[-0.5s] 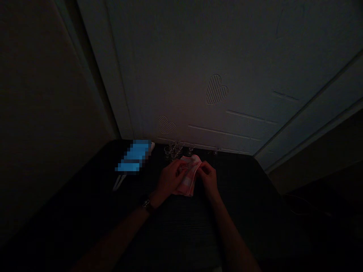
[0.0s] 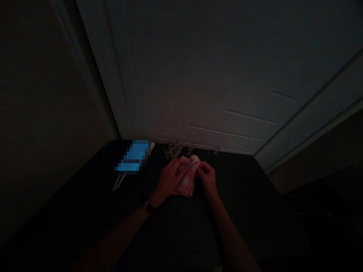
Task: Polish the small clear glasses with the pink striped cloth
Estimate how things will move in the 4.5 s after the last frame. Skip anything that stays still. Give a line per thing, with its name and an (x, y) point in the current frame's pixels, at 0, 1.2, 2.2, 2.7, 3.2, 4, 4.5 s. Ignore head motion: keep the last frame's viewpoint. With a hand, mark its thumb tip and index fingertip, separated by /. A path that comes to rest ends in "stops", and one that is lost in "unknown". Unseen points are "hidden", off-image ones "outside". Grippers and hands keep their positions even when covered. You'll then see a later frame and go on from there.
pink striped cloth: (188, 176) (190, 175) (199, 175) (196, 177) stops
small clear glass: (187, 165) (189, 167) (186, 171) stops
left hand: (187, 170)/(188, 164) (187, 170)/(188, 167) (184, 174)/(186, 171) (185, 173)/(188, 171) (185, 174)/(188, 172) (186, 174)/(189, 169) (185, 174)/(187, 174)
right hand: (196, 168)/(198, 171) (204, 164)/(202, 165) (204, 171)/(203, 165) (200, 173)/(197, 170) (200, 173)/(198, 169) (199, 171)/(196, 171) (203, 170)/(199, 168)

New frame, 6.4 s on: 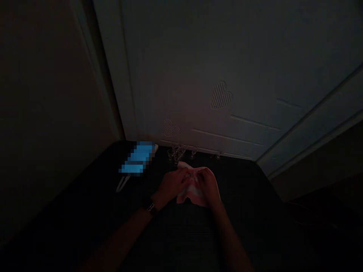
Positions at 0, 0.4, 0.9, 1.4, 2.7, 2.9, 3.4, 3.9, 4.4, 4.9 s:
left hand: (189, 178)/(190, 175) (188, 178)/(189, 176) (189, 177)/(190, 175) (190, 177)/(193, 167) stops
right hand: (199, 176)/(196, 176) (204, 174)/(200, 173) (202, 175)/(197, 172) (196, 177)/(194, 174) (200, 173)/(196, 171) (199, 174)/(195, 170) (196, 174)/(194, 171) stops

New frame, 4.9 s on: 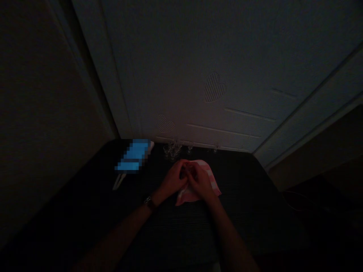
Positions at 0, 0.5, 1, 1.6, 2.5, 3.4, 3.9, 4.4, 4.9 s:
left hand: (187, 174)/(190, 163) (188, 173)/(192, 165) (188, 173)/(192, 169) (185, 171)/(188, 172) (194, 179)/(195, 169) (190, 171)/(190, 162) (189, 171)/(189, 163) (193, 174)/(195, 170) (190, 170)/(194, 169)
right hand: (189, 172)/(186, 165) (192, 170)/(192, 168) (199, 165)/(196, 171) (205, 163)/(200, 169) unknown

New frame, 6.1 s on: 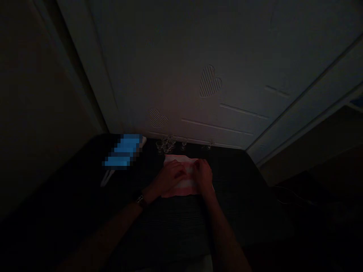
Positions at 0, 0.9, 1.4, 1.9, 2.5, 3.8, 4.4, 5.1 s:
small clear glass: (190, 168) (189, 168) (187, 165) hidden hidden (181, 165) stops
left hand: (186, 175)/(186, 175) (187, 176)/(186, 177) (188, 177)/(188, 177) (188, 177)/(188, 177) (187, 178)/(188, 177) (179, 168)/(183, 166) (178, 165)/(180, 165) (178, 166)/(181, 165)
right hand: (198, 165)/(195, 165) (200, 163)/(197, 157) (195, 160)/(191, 157) (188, 164)/(184, 163) (191, 163)/(190, 163) (196, 161)/(193, 161) (183, 167)/(179, 163) (185, 165)/(183, 161)

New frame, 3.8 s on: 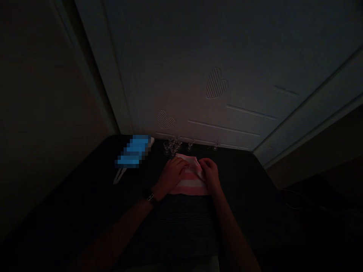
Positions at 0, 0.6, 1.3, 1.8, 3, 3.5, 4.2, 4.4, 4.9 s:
pink striped cloth: (190, 176) (190, 177) (190, 177) (188, 192) (176, 215) (177, 215) (172, 225) (170, 227) (165, 235)
small clear glass: (188, 166) (187, 166) (187, 166) hidden (173, 200) (175, 202) (171, 210) (170, 212) (168, 214)
left hand: (185, 169)/(190, 168) (185, 166)/(187, 166) (185, 167)/(187, 166) (179, 183)/(182, 183) (171, 211)/(173, 203) (169, 210)/(171, 203) (165, 218)/(164, 211) (166, 220)/(164, 212) (164, 223)/(166, 214)
right hand: (202, 162)/(199, 163) (189, 169)/(186, 164) (192, 166)/(189, 162) (188, 182)/(185, 177) (184, 197)/(182, 198) (190, 193)/(187, 197) (189, 205)/(185, 207) (184, 213)/(184, 211) (171, 230)/(167, 219)

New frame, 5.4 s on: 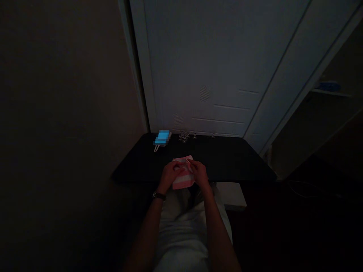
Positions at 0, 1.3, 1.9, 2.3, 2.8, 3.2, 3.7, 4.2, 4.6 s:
pink striped cloth: (184, 172) (187, 173) (183, 174) (183, 174) (187, 172) (190, 173) stops
small clear glass: (183, 165) (181, 168) (181, 165) (181, 163) (180, 161) (180, 160) (180, 157) (186, 164) (186, 164)
left hand: (182, 169)/(183, 165) (182, 171)/(183, 167) (181, 169)/(183, 163) (180, 167)/(182, 163) (181, 167)/(182, 162) (181, 166)/(180, 163) (180, 166)/(180, 163) (183, 169)/(184, 167) (180, 167)/(177, 159)
right hand: (192, 165)/(188, 160) (195, 162)/(192, 161) (186, 167)/(183, 165) (190, 166)/(187, 164) (202, 163)/(201, 160) (210, 165)/(212, 157) (196, 168)/(193, 166) (193, 167)/(189, 165) (192, 168)/(187, 166)

